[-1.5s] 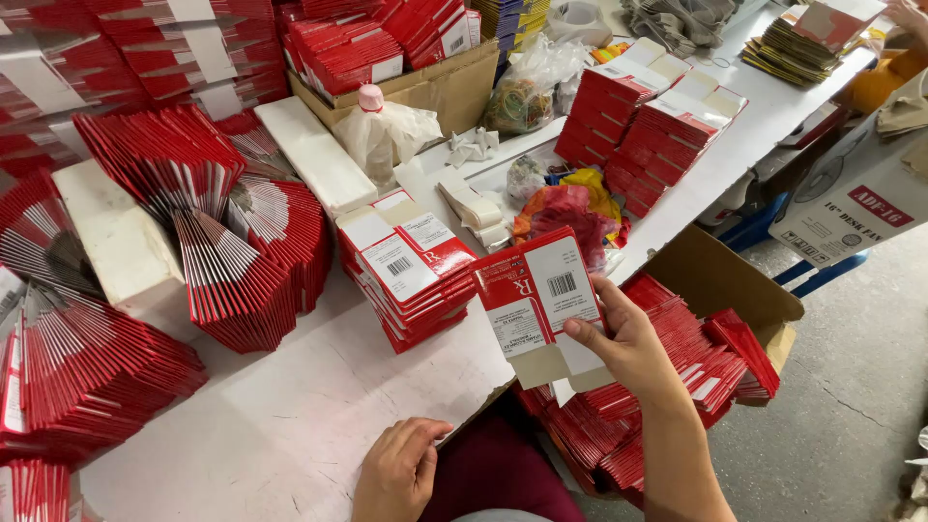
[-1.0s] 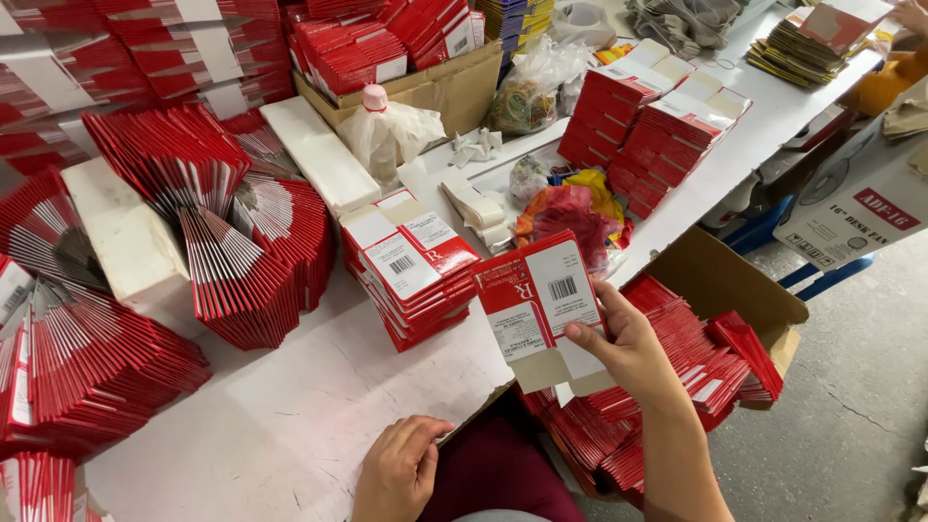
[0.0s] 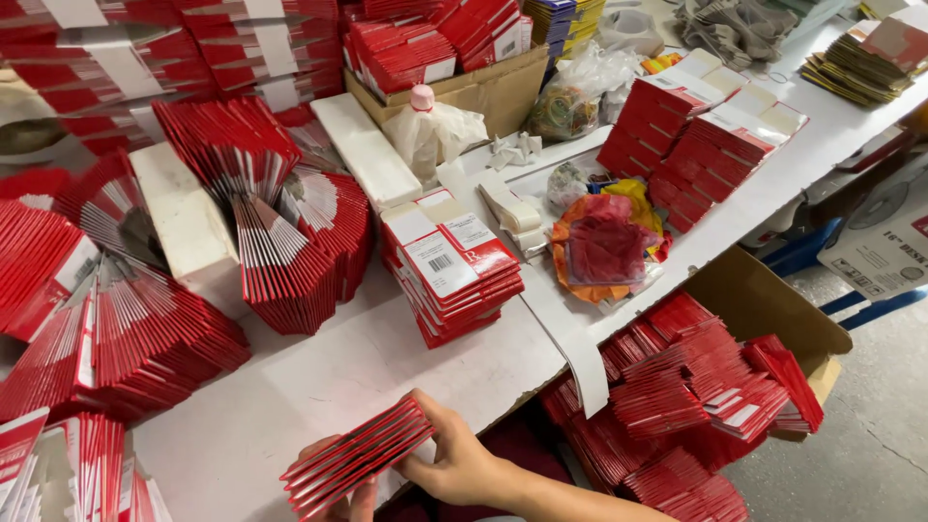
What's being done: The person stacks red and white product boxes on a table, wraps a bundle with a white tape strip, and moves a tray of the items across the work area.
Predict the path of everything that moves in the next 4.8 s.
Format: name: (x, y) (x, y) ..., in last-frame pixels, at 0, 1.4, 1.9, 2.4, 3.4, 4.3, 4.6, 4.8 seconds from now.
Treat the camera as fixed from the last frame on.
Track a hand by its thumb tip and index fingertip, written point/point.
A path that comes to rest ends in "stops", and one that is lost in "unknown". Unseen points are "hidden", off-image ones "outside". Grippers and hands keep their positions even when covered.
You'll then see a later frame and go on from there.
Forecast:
thin bunch of flat red and white cartons: (360, 457) (381, 450) (391, 463) (505, 449) (745, 347) (746, 393) stops
left hand: (371, 466)/(350, 443) (356, 482)/(338, 464) unknown
right hand: (393, 458)/(380, 422) (441, 437)/(445, 358) (426, 465)/(436, 389) (564, 442)/(561, 418) (775, 359)/(813, 349) (546, 283)/(533, 269) (541, 341)/(570, 321) (547, 342)/(580, 333)

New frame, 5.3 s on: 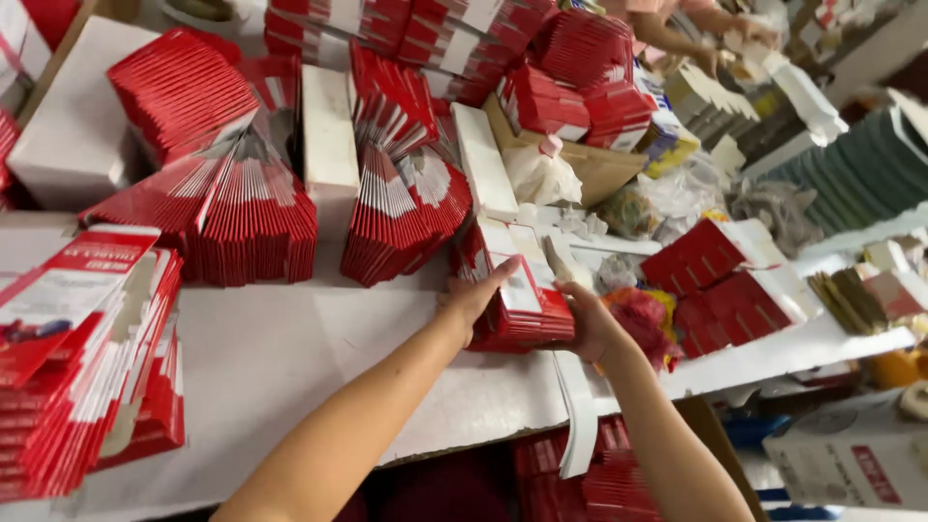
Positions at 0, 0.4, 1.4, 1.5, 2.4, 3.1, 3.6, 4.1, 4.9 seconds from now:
thick stack of flat red and white cartons: (516, 290) (505, 320) (425, 333) (429, 311) (397, 385) (399, 361) (400, 353) (399, 319) (392, 336)
left hand: (518, 263)/(453, 274) (507, 309)/(446, 296) (328, 312)/(362, 301) (321, 315)/(355, 303) (293, 395)/(322, 352) (260, 373)/(308, 355) (269, 388)/(310, 359) unknown
right hand: (567, 280)/(537, 293) (553, 333)/(533, 339) (486, 451)/(476, 336) (540, 423)/(472, 336) (506, 424)/(482, 390) (488, 334)/(431, 335) (492, 335)/(442, 335) (496, 355)/(456, 320) (411, 466)/(389, 366)

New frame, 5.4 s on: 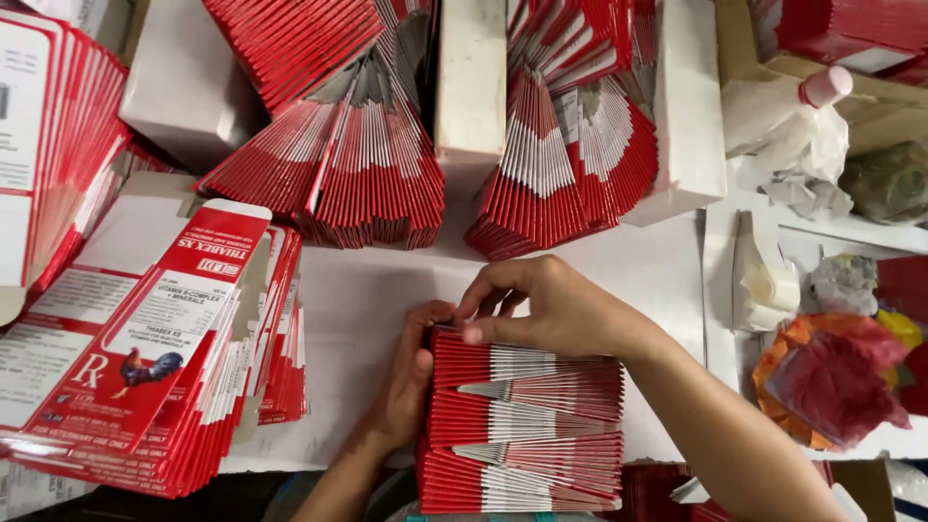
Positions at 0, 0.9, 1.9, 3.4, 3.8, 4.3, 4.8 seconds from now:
thick stack of flat red and white cartons: (525, 423) (514, 421) (506, 420) (484, 402) (485, 417) (493, 391) (487, 396)
left hand: (419, 354)/(453, 309) (421, 353)/(445, 294) (421, 500)/(399, 354) (401, 418)/(383, 373) (440, 480)/(393, 375) (425, 458)/(377, 319) (446, 463)/(385, 335)
right hand: (472, 335)/(467, 310) (454, 337)/(422, 321) (449, 345)/(417, 298) (573, 425)/(609, 383) (559, 411)/(604, 372) (540, 468)/(612, 330) outside/(640, 377)

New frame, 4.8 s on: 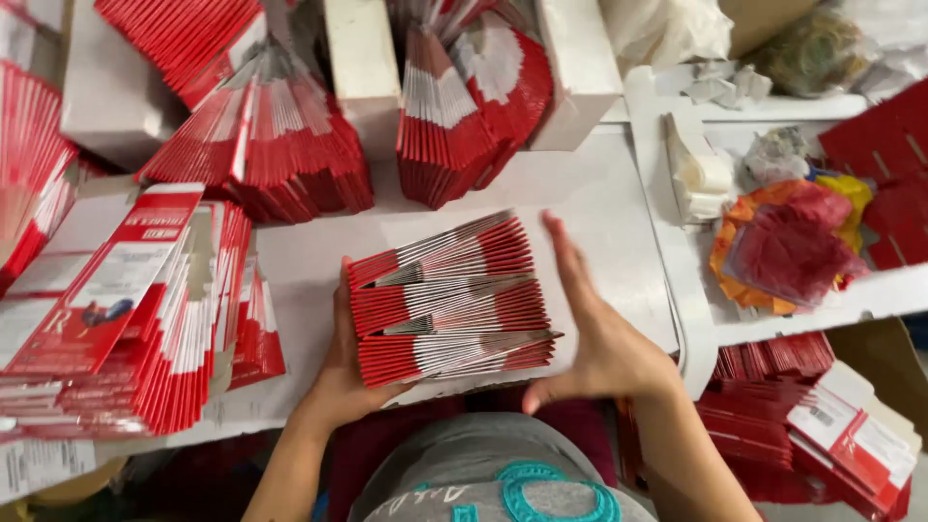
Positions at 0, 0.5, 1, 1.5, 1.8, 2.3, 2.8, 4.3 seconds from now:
thick stack of flat red and white cartons: (450, 304) (450, 300) (455, 299) (453, 304) (461, 305) (467, 306) (472, 292) (462, 305)
left hand: (429, 375)/(339, 262) (433, 377)/(339, 264) (438, 374)/(396, 294) (441, 372)/(382, 277) (432, 351)/(375, 272) (437, 362)/(357, 258) (445, 350)/(356, 249) (431, 351)/(375, 249)
right hand: (515, 417)/(549, 222) (527, 310)/(511, 201) (573, 249)/(508, 195) (584, 270)/(523, 209) (587, 301)/(533, 226) (579, 286)/(536, 235) (583, 265)/(541, 223) (587, 406)/(620, 221)

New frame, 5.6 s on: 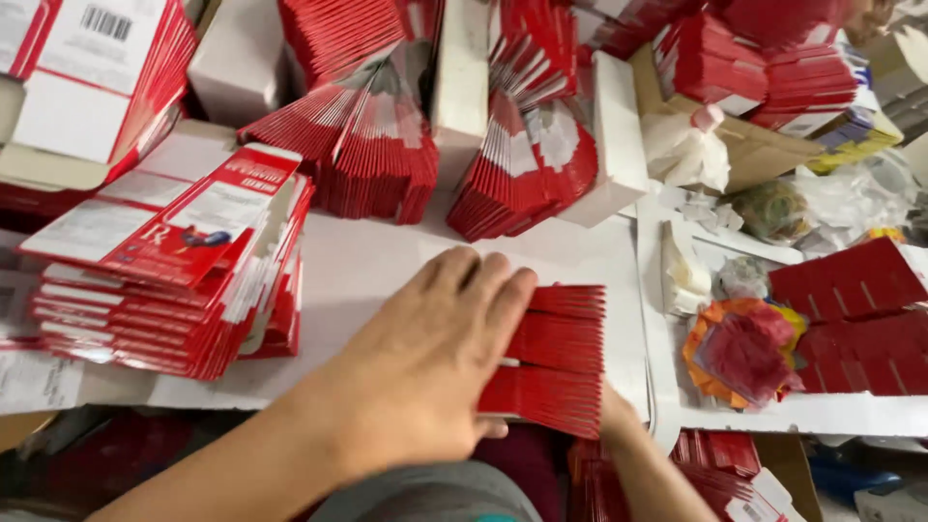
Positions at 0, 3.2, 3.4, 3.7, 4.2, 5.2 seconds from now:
thick stack of flat red and white cartons: (528, 357) hidden hidden (438, 418) (615, 337) (588, 331)
long white paper strip: (652, 312) (589, 307) (611, 282) stops
right hand: (521, 391)/(521, 327) (573, 342)/(585, 310) (560, 349)/(577, 306) (505, 413)/(517, 323) (665, 421)/(713, 310) (607, 383)/(668, 313)

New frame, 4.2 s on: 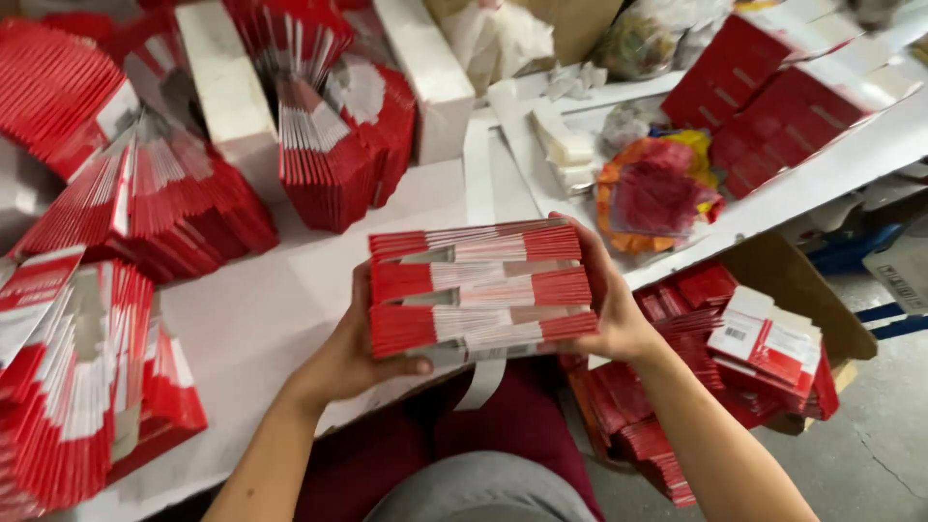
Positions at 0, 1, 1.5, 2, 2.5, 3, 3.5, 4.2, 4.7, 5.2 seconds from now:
thick stack of flat red and white cartons: (481, 290) (483, 292) (491, 289) (505, 224) (497, 225) (508, 224) (503, 220) (497, 210) (492, 228) (498, 227)
long white paper strip: (481, 215) (481, 215) (481, 215) (481, 215) (481, 215) (481, 215) (491, 291) (524, 262) (506, 191) (504, 207)
left hand: (429, 374)/(389, 263) (451, 344)/(407, 256) (446, 350)/(428, 252) (467, 221)/(459, 232) (470, 216)/(435, 182) (502, 179)/(493, 161) (497, 182)/(485, 163) (496, 182)/(492, 179) (514, 186)/(498, 164) (519, 180)/(490, 181)
right hand: (549, 349)/(561, 221) (513, 333)/(551, 240) (532, 330)/(552, 249) (554, 210)/(543, 225) (543, 210)/(539, 230) (545, 207)/(545, 227) (522, 354)/(481, 320) (516, 250)/(506, 231) (495, 236)/(540, 202) (523, 258)/(480, 240)

